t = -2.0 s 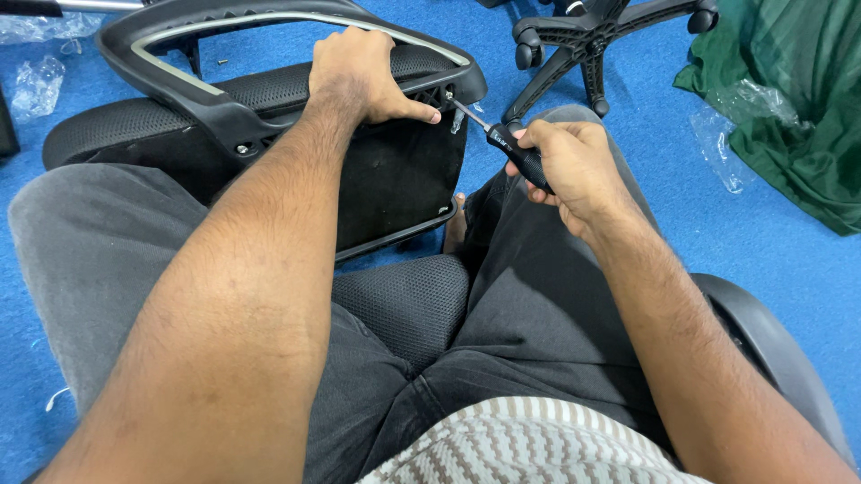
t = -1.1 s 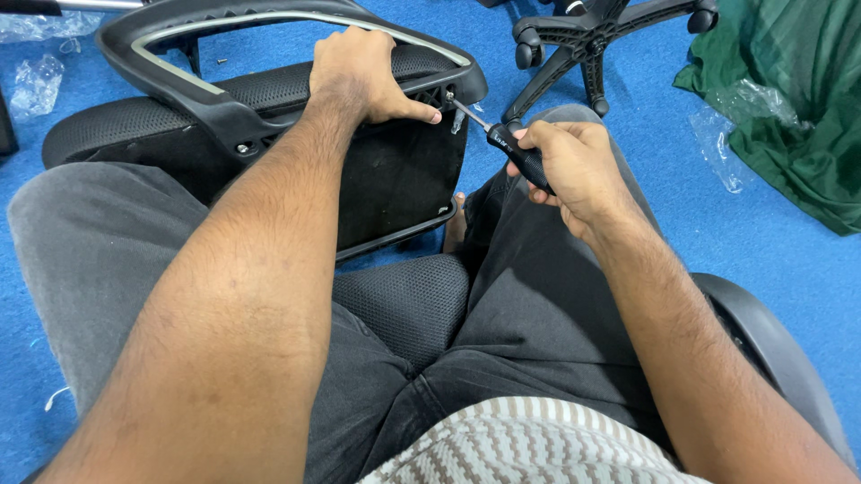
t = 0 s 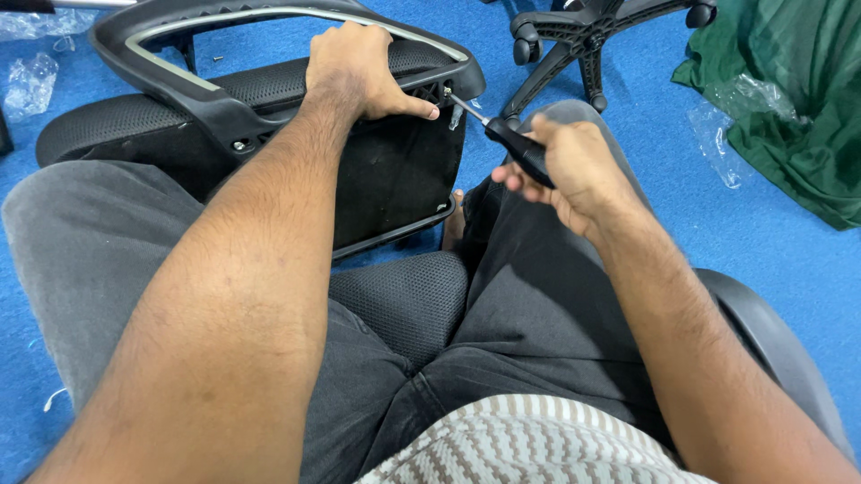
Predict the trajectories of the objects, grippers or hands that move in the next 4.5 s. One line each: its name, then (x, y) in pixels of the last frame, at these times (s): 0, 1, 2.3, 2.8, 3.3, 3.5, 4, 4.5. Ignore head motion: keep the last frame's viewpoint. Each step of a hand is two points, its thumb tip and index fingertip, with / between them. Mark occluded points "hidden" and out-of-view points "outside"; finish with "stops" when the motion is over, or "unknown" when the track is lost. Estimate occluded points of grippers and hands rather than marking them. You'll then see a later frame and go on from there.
black-handled screwdriver: (509, 138) (523, 143) (498, 133) (504, 129) (501, 108) (499, 107) (510, 115) (510, 126)
black chair seat with armrests: (285, 138) (291, 140) (302, 139) stops
silver bolt: (447, 91) (451, 97) (462, 108) stops
left hand: (431, 120)/(377, 57) (436, 125)/(381, 59) (446, 133)/(393, 74) (444, 133)/(392, 77) (443, 140)/(392, 85) (444, 143)/(393, 86) (446, 140)/(393, 76) (446, 135)/(399, 72)
right hand: (526, 123)/(508, 144) (522, 143)/(519, 151) (462, 104)/(467, 114) (465, 102)/(460, 118) (461, 111)/(464, 121) (462, 110)/(468, 121) (466, 119)/(480, 124) (466, 104)/(467, 117)

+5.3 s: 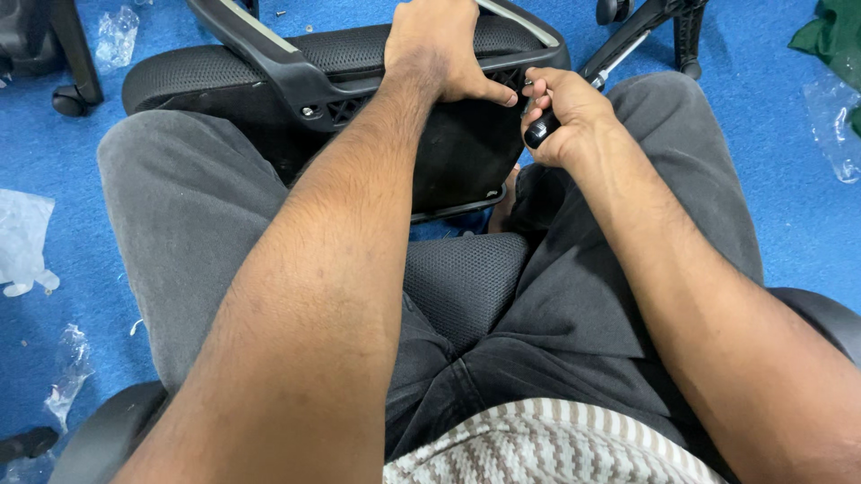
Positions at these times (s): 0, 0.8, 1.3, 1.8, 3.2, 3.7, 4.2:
black-handled screwdriver: (587, 86) (585, 81) (582, 68) (549, 54) (551, 67) (547, 74) (541, 83)
black chair seat with armrests: (358, 112) (362, 111) (359, 110) (331, 95) (326, 97) (317, 98) (323, 103)
silver bolt: (527, 81) hidden hidden (509, 39) (475, 15) (476, 21) (478, 26)
left hand: (508, 106)/(457, 35) (509, 104)/(452, 46) (507, 103)/(452, 41) (482, 66)/outside (454, 52)/outside (456, 58)/outside (461, 60)/outside
right hand: (531, 71)/(534, 83) (531, 69)/(541, 74) (532, 69)/(545, 74) (514, 67)/(523, 79) (554, 83)/(570, 38) (540, 96)/(582, 53) (538, 92)/(572, 72)

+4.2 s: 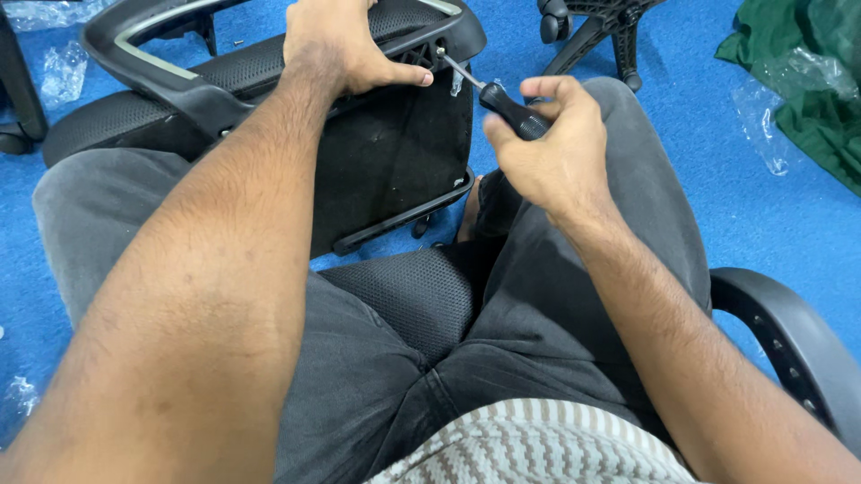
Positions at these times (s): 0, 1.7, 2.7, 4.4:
black-handled screwdriver: (500, 102) (493, 78) (505, 68) (379, 156)
black chair seat with armrests: (296, 124) (298, 131) (346, 169) (325, 136)
left hand: (427, 82)/(374, 7) (435, 91)/(386, 10) (329, 191)/(275, 105) (322, 53)/(258, 52)
right hand: (497, 110)/(528, 92) (455, 72)/(480, 105) (471, 58)/(469, 74) (392, 151)/(388, 180)

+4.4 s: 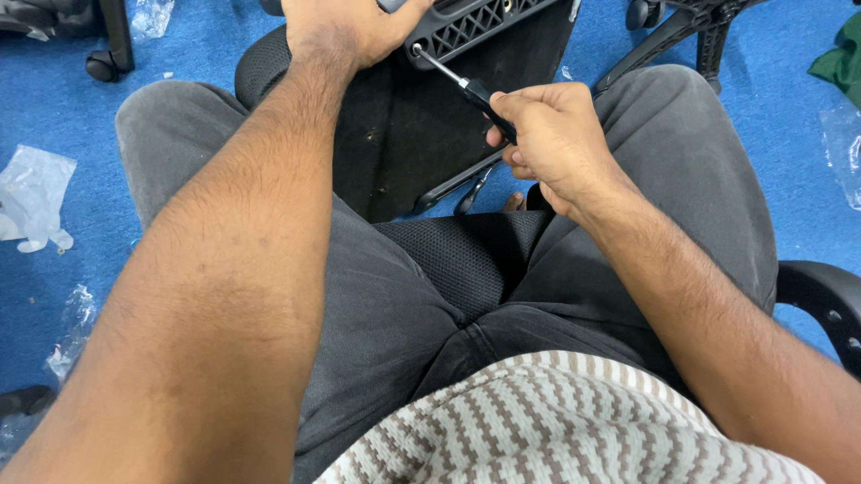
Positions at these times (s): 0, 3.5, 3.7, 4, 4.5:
black-handled screwdriver: (484, 102) (621, 65) (581, 69) (566, 89) (535, 99)
silver bolt: hidden hidden (595, 18) (588, 15) (556, 10)
right hand: (498, 98)/(489, 127) (632, 66)/(621, 86) (598, 73)/(584, 89) (576, 94)/(575, 92) (532, 110)/(541, 88)

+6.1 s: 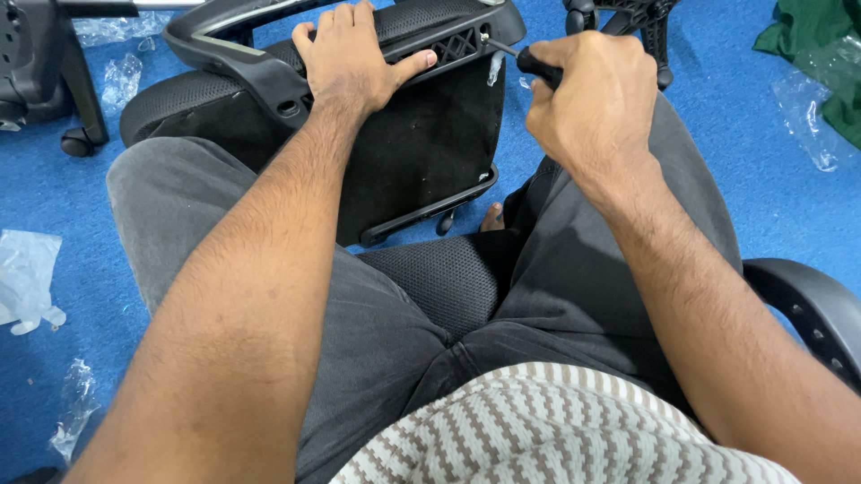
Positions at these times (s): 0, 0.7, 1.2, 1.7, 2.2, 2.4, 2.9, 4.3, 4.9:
black-handled screwdriver: (534, 65) (541, 77) (543, 77) (543, 76) (542, 73) (544, 73) (546, 77) (566, 64) (541, 5)
right hand: (539, 83)/(539, 49) (552, 78)/(560, 76) (555, 82)/(562, 80) (554, 79)/(560, 77) (553, 74)/(558, 72) (547, 84)/(551, 68) (550, 96)/(570, 65) (586, 76)/(618, 60) outside

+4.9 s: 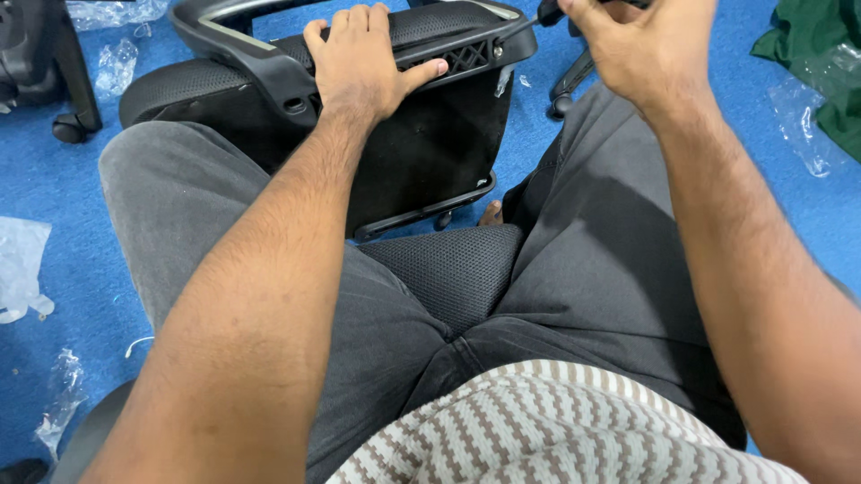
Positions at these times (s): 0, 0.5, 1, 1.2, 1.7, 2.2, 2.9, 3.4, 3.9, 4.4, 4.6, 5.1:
black-handled screwdriver: (552, 11) (578, 11) (524, 121) (523, 120) (520, 124) (504, 161) (483, 162) (514, 131) (522, 158) (521, 127) (515, 122) (523, 158)
black chair seat with armrests: (343, 110) (344, 109) (339, 113) (342, 112) (338, 113) (336, 108) (322, 96) (350, 131) (365, 161) (353, 149) (345, 148) (358, 201)
silver bolt: (498, 50) (500, 56) (497, 61) (499, 60) (496, 65) (466, 130) hidden hidden hidden hidden hidden hidden
left hand: (442, 67)/(377, 11) (445, 70)/(382, 10) (444, 75)/(378, 20) (444, 75)/(381, 20) (440, 74)/(378, 19) (436, 65)/(373, 36) (433, 37)/(380, 46) (457, 97)/(392, 31) (453, 182)/(418, 81) (427, 167)/(427, 76) (424, 169)/(425, 76) (442, 240)/(433, 149)
right hand: outside/(585, 1) outside (506, 54)/(509, 70) (502, 61)/(504, 74) (502, 64)/(505, 78) (467, 118)/(477, 129) (433, 123)/(447, 145) (500, 63)/(513, 83) (495, 84)/(506, 101) (478, 92)/(495, 90) (474, 92)/(487, 89) (490, 137)/(503, 134)

